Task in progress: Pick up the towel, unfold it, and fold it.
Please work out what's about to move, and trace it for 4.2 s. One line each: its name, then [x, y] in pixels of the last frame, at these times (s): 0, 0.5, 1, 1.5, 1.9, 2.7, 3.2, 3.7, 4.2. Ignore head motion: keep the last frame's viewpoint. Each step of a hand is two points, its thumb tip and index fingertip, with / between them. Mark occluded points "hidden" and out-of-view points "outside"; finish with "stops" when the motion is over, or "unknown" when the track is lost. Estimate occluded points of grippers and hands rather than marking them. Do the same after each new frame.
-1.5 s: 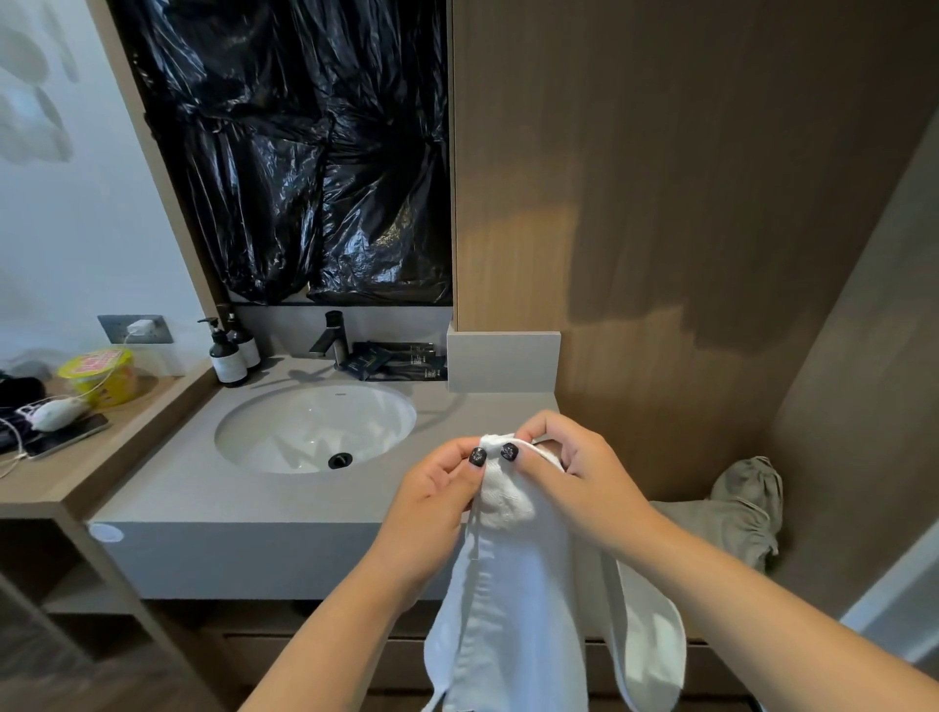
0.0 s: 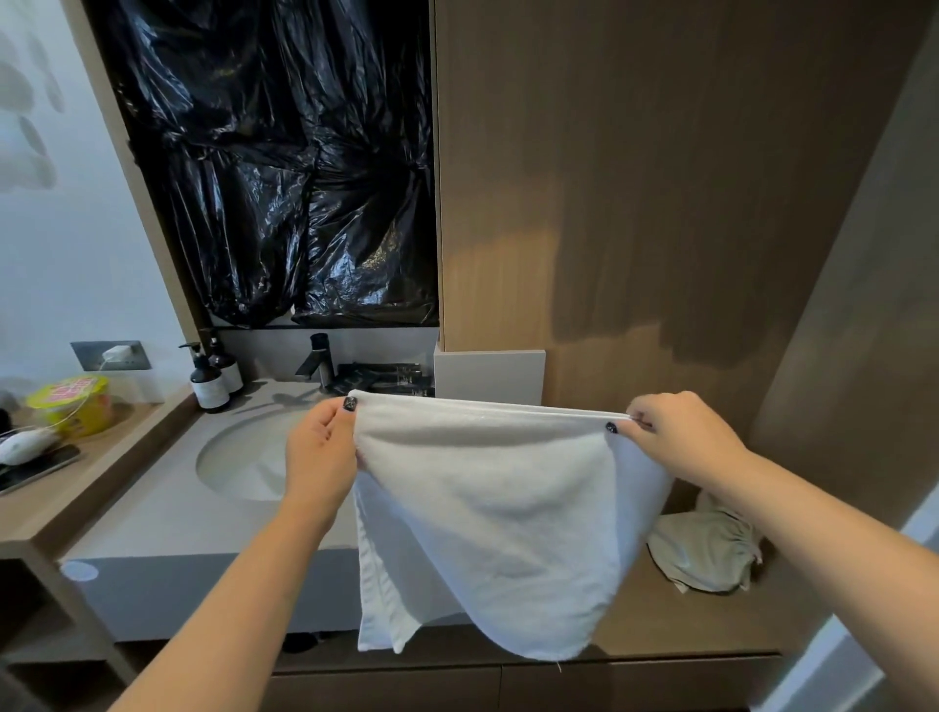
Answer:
white towel: [491, 514] [484, 528] [445, 515] [389, 554] [283, 585] [336, 517] [382, 530] [429, 510] [445, 559]
left hand: [347, 400]/[370, 413] [320, 405]/[321, 436] [283, 391]/[297, 425] [349, 417]/[363, 421] [313, 444]/[302, 453] [326, 501]/[331, 495] [347, 524]/[341, 515] [300, 515]/[301, 528] [320, 491]/[322, 505]
right hand: [612, 418]/[627, 427] [604, 409]/[620, 427] [583, 404]/[597, 424] [528, 438]/[528, 443] [339, 454]/[337, 458] [313, 355]/[317, 365] [382, 335]/[382, 341] [513, 361]/[511, 375] [585, 417]/[582, 420]

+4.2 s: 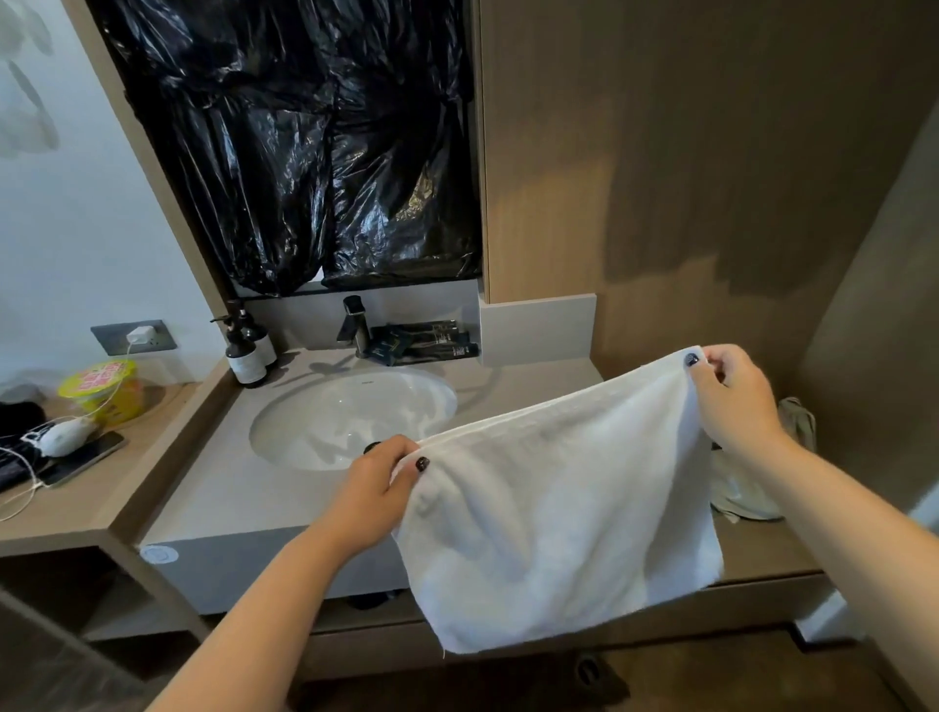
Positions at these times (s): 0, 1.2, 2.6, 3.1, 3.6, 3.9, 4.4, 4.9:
white towel: [565, 514] [554, 451] [538, 438] [540, 433] stops
left hand: [419, 456]/[425, 469] [449, 381]/[449, 391] [511, 426]/[490, 400] [516, 431]/[498, 408] [532, 448]/[511, 430] [504, 459]/[479, 436] [483, 508]/[450, 537] [465, 501]/[464, 519]
right hand: [695, 355]/[691, 359] [618, 355]/[613, 356] [534, 417]/[533, 397] [537, 433]/[527, 413] [550, 454]/[541, 435] [586, 439]/[587, 413] [538, 502]/[542, 504] [590, 484]/[596, 496]

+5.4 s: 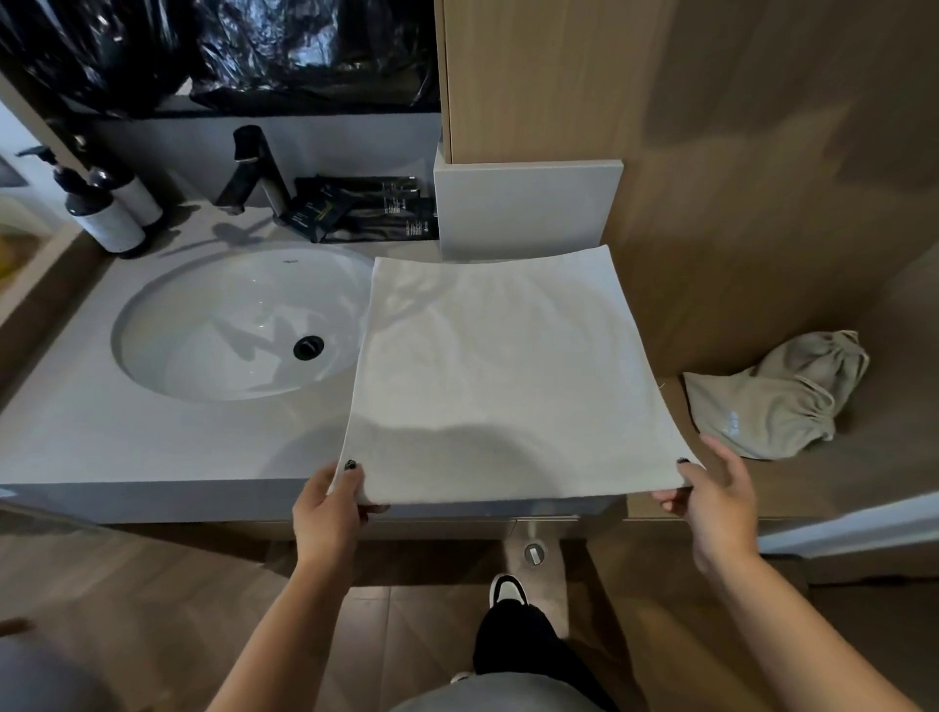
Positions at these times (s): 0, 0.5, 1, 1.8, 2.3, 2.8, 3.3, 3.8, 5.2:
white towel: [506, 382] [512, 327] [512, 308] [496, 312] [495, 306] [507, 240] [502, 349] [506, 344] [504, 339]
left hand: [351, 466]/[359, 463] [346, 352]/[359, 347] [360, 284]/[335, 319] [384, 264]/[378, 286] [387, 251]/[395, 263] [362, 206]/[379, 209] [374, 307]/[354, 292] [467, 349]/[454, 309] [413, 390]/[466, 340]
right hand: [682, 464]/[695, 436] [690, 368]/[676, 352] [653, 264]/[650, 278] [599, 249]/[598, 258] [587, 244]/[587, 262] [654, 188]/[645, 184] [617, 280]/[615, 269] [490, 350]/[489, 316] [585, 375]/[540, 339]

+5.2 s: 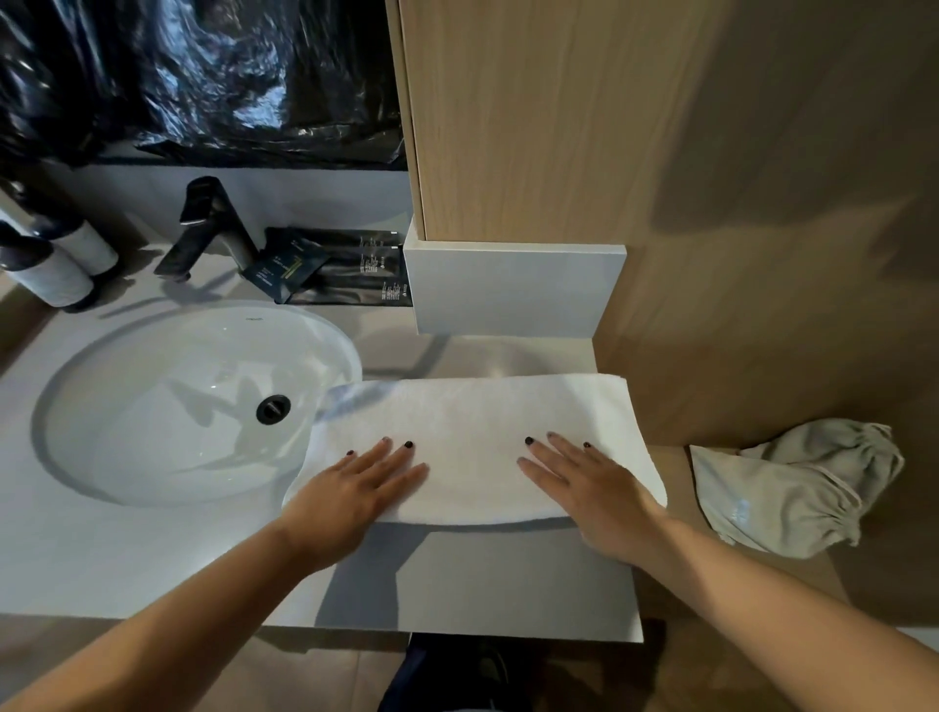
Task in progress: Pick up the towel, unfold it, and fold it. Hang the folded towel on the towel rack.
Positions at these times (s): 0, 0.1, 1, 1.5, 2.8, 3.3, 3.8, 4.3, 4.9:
white towel: [477, 448] [476, 443] [459, 416] [458, 423] [462, 435] [448, 407] [337, 540] hidden hidden
left hand: [365, 506]/[430, 453] [338, 518]/[397, 469] [304, 409]/[296, 404] [314, 407]/[296, 416] [403, 434]/[370, 398] [422, 411]/[393, 356] [290, 328]/[305, 346] unknown
right hand: [571, 495]/[519, 449] [585, 480]/[539, 438] [615, 390]/[615, 397] [593, 381]/[607, 391] [569, 408]/[616, 389] [539, 364]/[549, 322] unknown

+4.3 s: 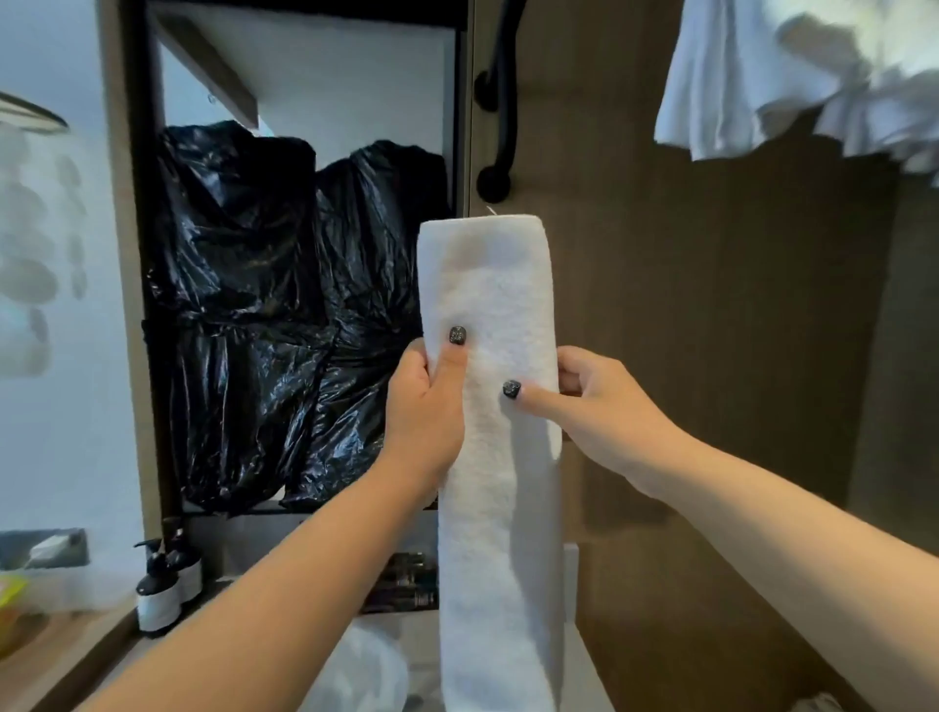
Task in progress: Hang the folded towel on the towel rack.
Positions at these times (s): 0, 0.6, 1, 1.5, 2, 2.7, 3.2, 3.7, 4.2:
white towel: [496, 470] [558, 186] [623, 34] outside [633, 47] [656, 77] [640, 57] [617, 27] [627, 23]
left hand: [464, 326]/[467, 342] [545, 40]/[519, 76] [637, 80]/[613, 63] [671, 42]/outside [642, 61]/[618, 23] [591, 19]/[572, 3] [601, 44]/[600, 44] [586, 58]/[589, 69] [610, 73]/[603, 84]
right hand: [505, 384]/[510, 373] outside/[576, 12] outside outside outside outside outside outside [638, 26]/[631, 61]

